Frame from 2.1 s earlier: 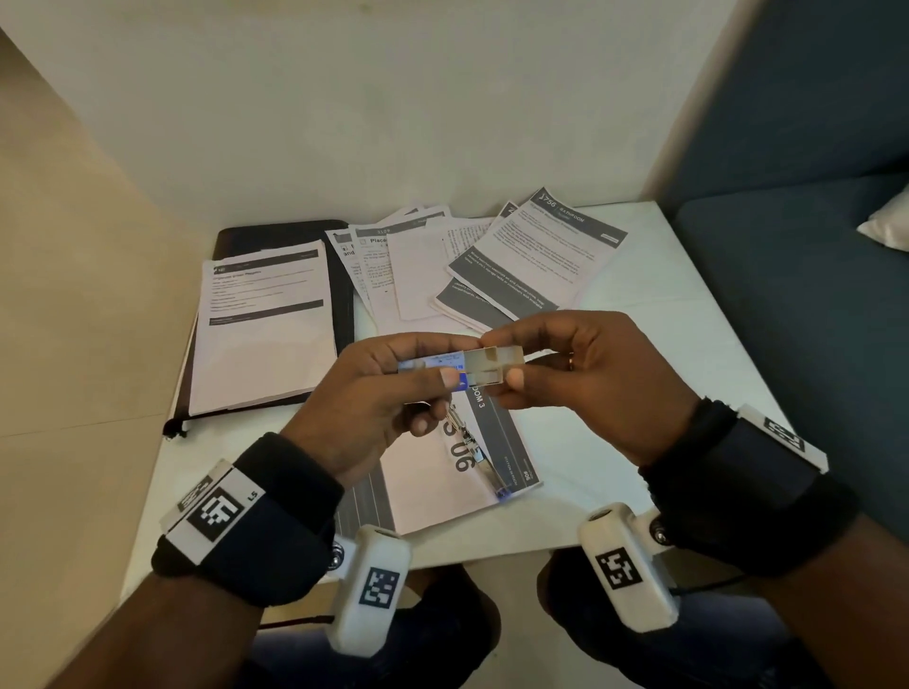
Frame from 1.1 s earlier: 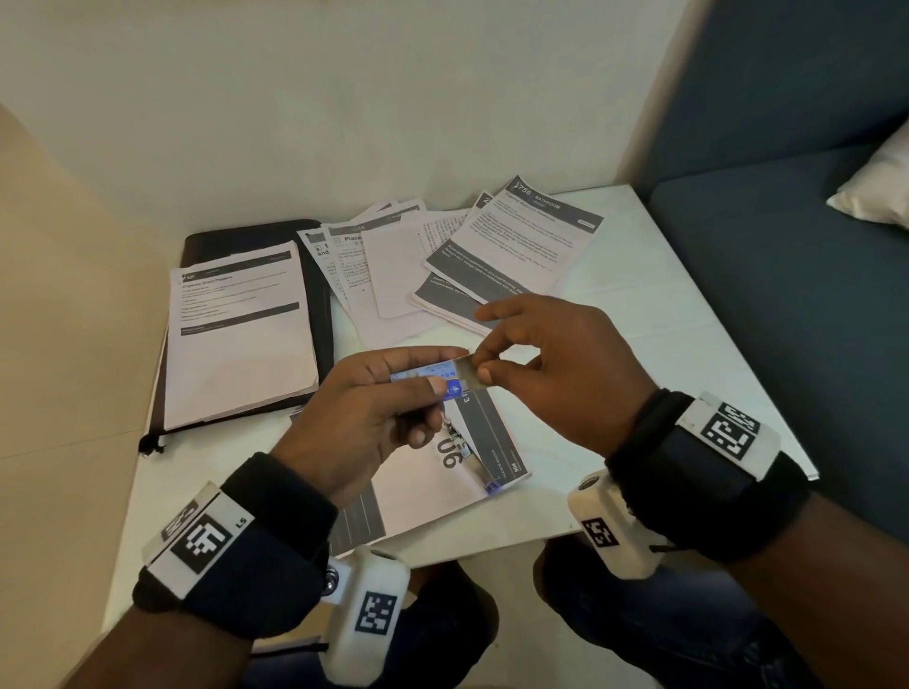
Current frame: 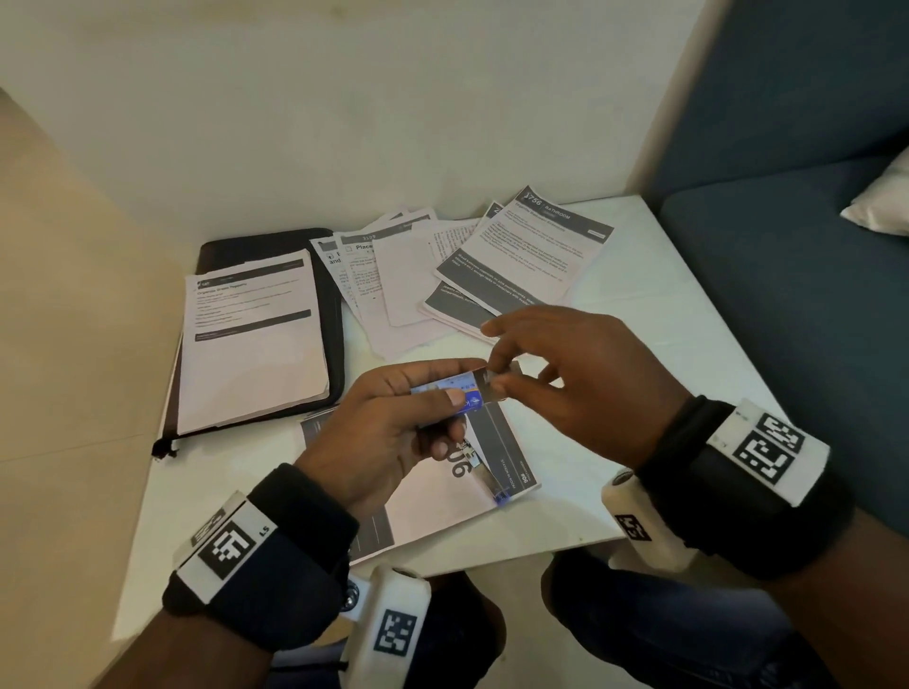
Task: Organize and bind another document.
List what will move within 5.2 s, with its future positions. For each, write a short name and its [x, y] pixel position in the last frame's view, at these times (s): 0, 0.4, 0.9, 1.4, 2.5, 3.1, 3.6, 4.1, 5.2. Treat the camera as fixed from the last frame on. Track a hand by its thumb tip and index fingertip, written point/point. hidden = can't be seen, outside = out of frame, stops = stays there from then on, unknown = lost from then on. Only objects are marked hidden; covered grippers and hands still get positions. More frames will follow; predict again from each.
small blue staple box: [449, 392] [442, 393] [439, 407] [440, 401] [421, 369] [424, 356] [434, 354] stops
short strip of staples: [490, 376] [485, 368] [482, 375] [485, 382] [518, 316] [503, 327] [481, 347] [502, 321] [504, 317]
left hand: [452, 395]/[479, 369] [455, 393]/[478, 367] [466, 375]/[488, 369] [474, 391]/[491, 377] [432, 362]/[458, 336] [442, 362]/[461, 331] [441, 354]/[468, 326] [440, 350]/[468, 320] [442, 349]/[466, 331]
right hand: [497, 381]/[495, 374] [499, 369]/[491, 358] [492, 382]/[484, 368] [493, 392]/[483, 379] [509, 326]/[525, 327] [501, 343]/[513, 342] [482, 358]/[494, 353] [501, 333]/[510, 333] [498, 324]/[507, 332]

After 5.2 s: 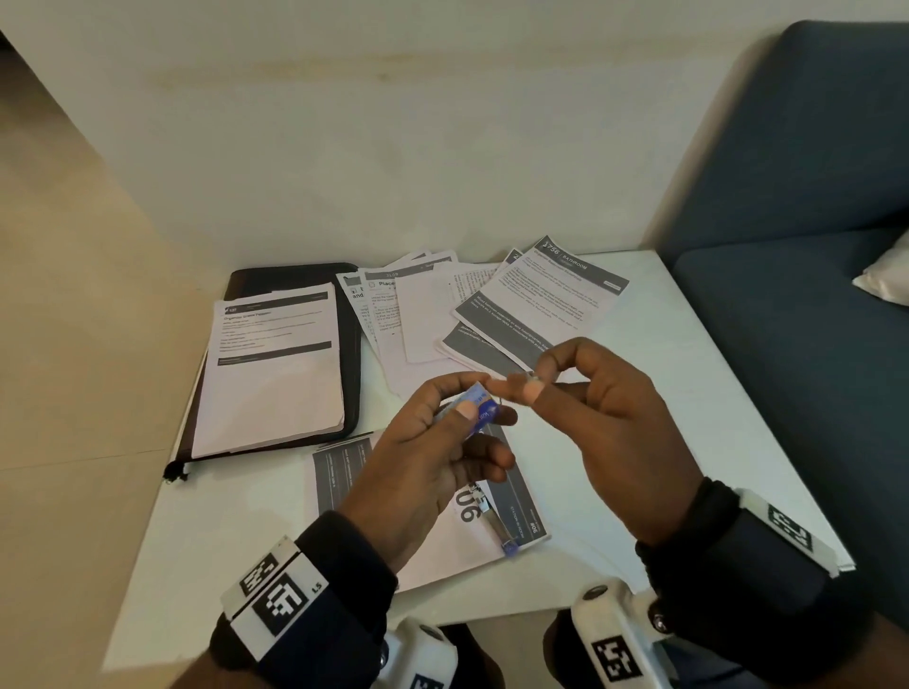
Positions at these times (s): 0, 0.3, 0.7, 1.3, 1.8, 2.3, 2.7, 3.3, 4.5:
small blue staple box: [474, 408] [466, 404] [418, 415] [251, 512] [246, 524] stops
short strip of staples: [531, 375] [520, 384] [490, 397] [494, 414] hidden hidden hidden hidden [530, 385]
blue and silver stapler: [491, 517] [491, 517] [491, 517] [491, 517] [491, 517] [491, 517] [451, 491] [406, 423] [426, 532]
left hand: [468, 400]/[492, 383] [461, 395]/[485, 377] [442, 412]/[448, 393] [252, 527]/[248, 494] [265, 464]/[255, 434] [395, 422]/[398, 416] [388, 423]/[386, 416] [381, 379]/[402, 385] [430, 405]/[479, 405]
right hand: [526, 382]/[534, 390] [512, 388]/[519, 398] [489, 402]/[491, 414] [498, 422]/[500, 428] [498, 434]/[479, 426] [487, 474]/[478, 479] [461, 498]/[486, 493] [454, 415]/[484, 430] [546, 389]/[517, 351]

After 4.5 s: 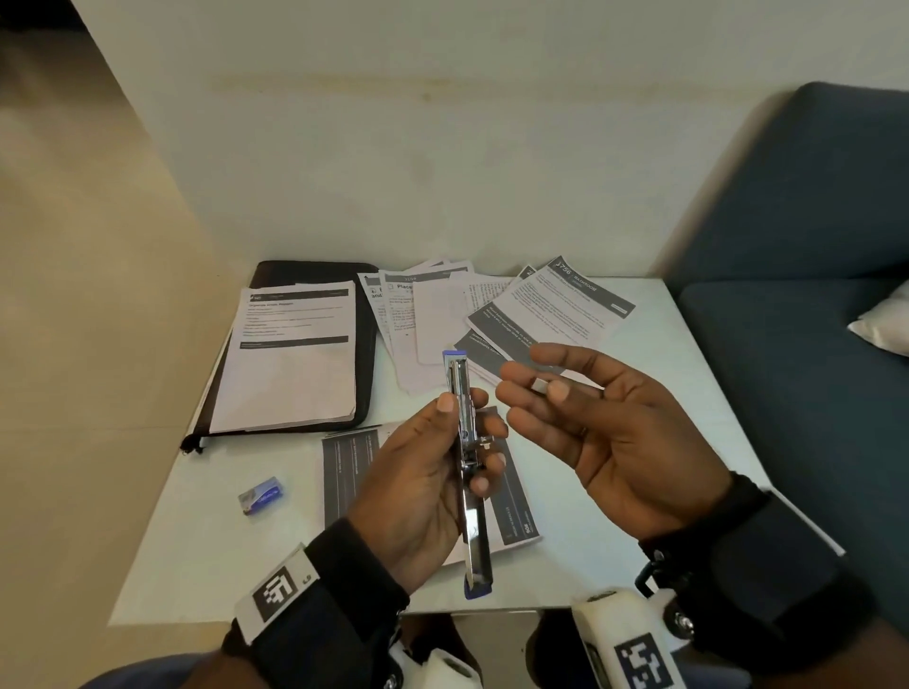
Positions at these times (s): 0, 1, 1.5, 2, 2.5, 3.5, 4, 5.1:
short strip of staples: [541, 385] [533, 401] [528, 391] [507, 415] [503, 413] hidden hidden hidden
blue and silver stapler: [467, 469] [465, 481] [471, 484] [474, 491] [473, 491] [497, 511] [493, 512] [487, 527]
left hand: [450, 395]/[493, 400] [453, 399]/[504, 404] [455, 406]/[506, 404] [465, 407]/[507, 419] [465, 408]/[506, 416] [477, 443]/[517, 450] [477, 439]/[518, 446] [485, 447]/[521, 457]
right hand: [556, 388]/[531, 354] [546, 391]/[520, 389] [540, 398]/[528, 387] [516, 419]/[505, 406] [516, 418]/[505, 399] [501, 465]/[500, 466] [518, 441]/[502, 441] [518, 488]/[498, 497]

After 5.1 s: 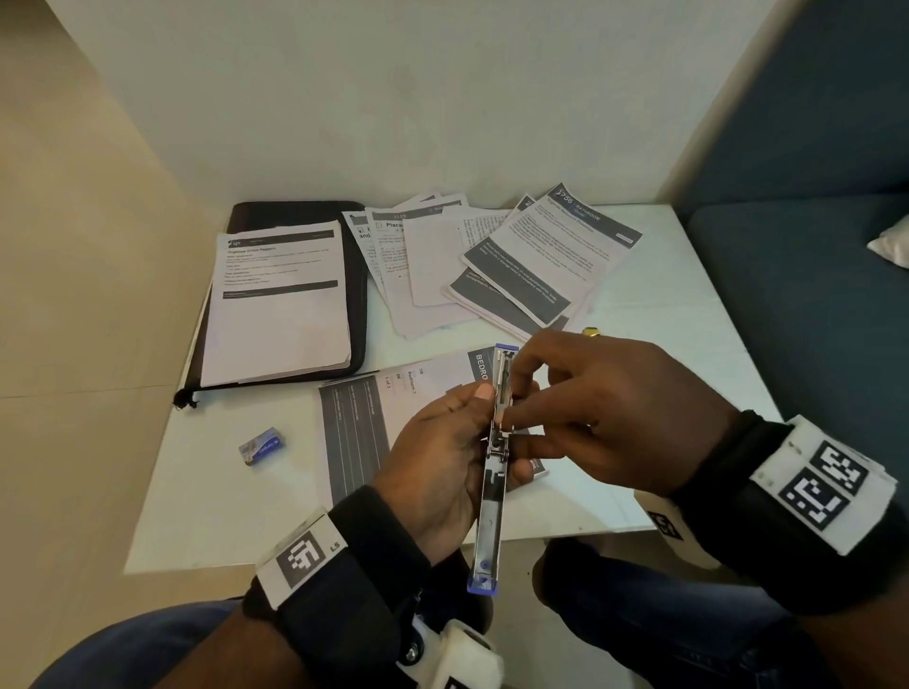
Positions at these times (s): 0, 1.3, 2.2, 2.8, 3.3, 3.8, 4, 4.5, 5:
blue and silver stapler: [496, 463] [482, 465] [497, 464] [523, 461] [524, 408] [511, 387] [524, 367] [535, 366] [578, 328]
left hand: [488, 383]/[528, 391] [482, 404]/[512, 418] [493, 393]/[534, 418] [507, 388]/[573, 426] [490, 384]/[557, 410] [440, 340]/[518, 388] [503, 371]/[512, 356] [546, 402]/[546, 403] [474, 385]/[467, 357]
right hand: [526, 423]/[504, 433] [502, 444]/[500, 416] [537, 359]/[513, 336] [539, 351]/[528, 343] [545, 362]/[532, 323] [507, 407]/[493, 355] [516, 384]/[505, 341] [520, 403]/[507, 339] [557, 342]/[568, 332]

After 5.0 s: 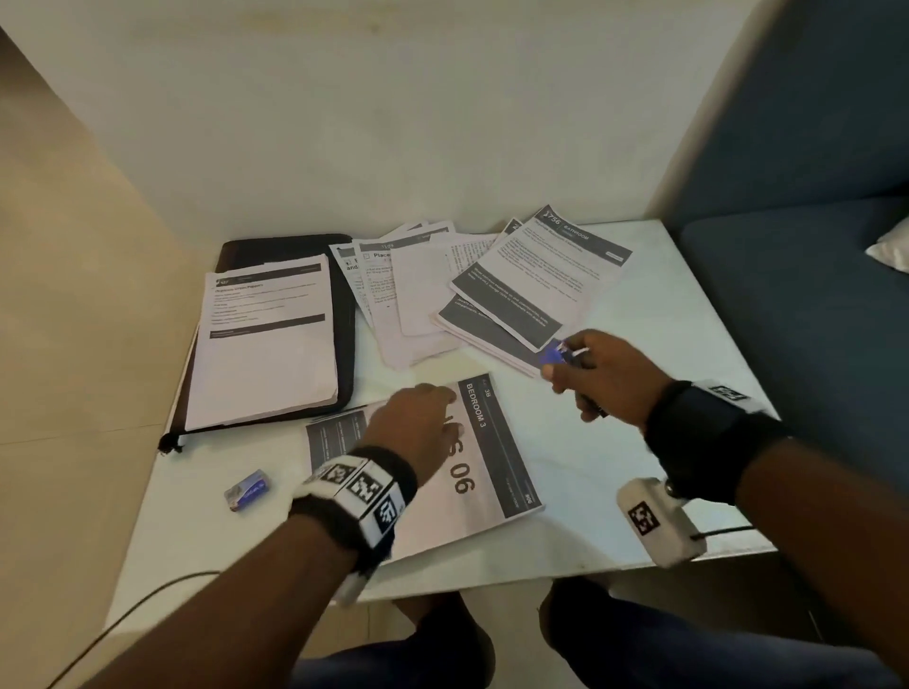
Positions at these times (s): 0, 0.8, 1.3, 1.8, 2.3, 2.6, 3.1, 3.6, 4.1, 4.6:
blue and silver stapler: [562, 357] [510, 492] [518, 448] [515, 389] [509, 396] [505, 400] [497, 392] [499, 390] [496, 396] [503, 398]
WS 06 printed document: [432, 476] [449, 453] [452, 448] [450, 441] [447, 444] [445, 446] [444, 449] [445, 449] [451, 453] [448, 457]
left hand: [460, 420]/[453, 390] [459, 393]/[454, 376] [463, 373]/[466, 380] [468, 374]/[471, 382] [468, 376]/[470, 385] [467, 377]/[470, 383] [474, 380]/[476, 386] [493, 388]/[481, 378] [511, 406]/[493, 393] [483, 404]/[476, 395]
right hand: [541, 372]/[553, 361] [498, 501]/[503, 475] [514, 463]/[515, 439] [505, 406]/[504, 382] [499, 409]/[499, 390] [491, 415]/[498, 395] [483, 407]/[489, 390] [486, 399]/[492, 390] [488, 396]/[496, 391] [492, 415]/[494, 392]

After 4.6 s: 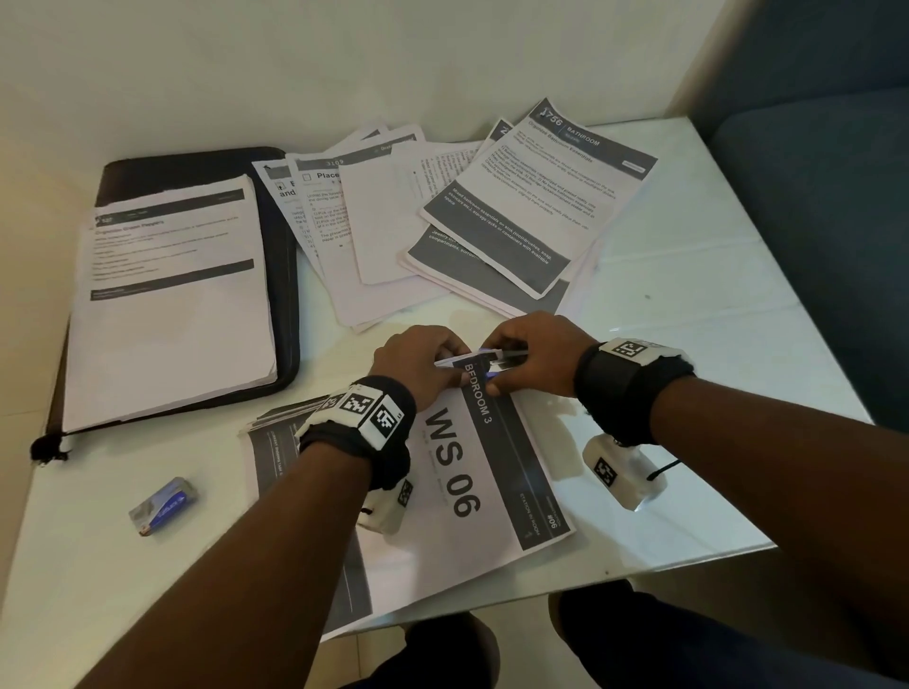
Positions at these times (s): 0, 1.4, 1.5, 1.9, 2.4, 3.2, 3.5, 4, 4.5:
blue and silver stapler: [497, 362] [491, 366] [493, 367] [489, 367] [522, 361] [539, 363] stops
WS 06 printed document: [422, 489] [419, 492] [422, 492] [431, 503] [430, 499] [412, 484] [401, 451] [288, 388] [271, 377]
left hand: [471, 370]/[462, 360] [474, 376]/[465, 358] [481, 383]/[468, 360] [503, 384]/[477, 369] [475, 377]/[475, 361] [453, 325]/[445, 343] [400, 281]/[397, 298] outside [133, 354]/[169, 357]
right hand: [483, 387]/[485, 354] [482, 390]/[478, 363] [482, 387]/[479, 363] [483, 373]/[483, 366] [510, 388]/[502, 351] [542, 373]/[517, 338] [514, 381]/[519, 353] [390, 415]/[398, 365] [383, 406]/[394, 387]

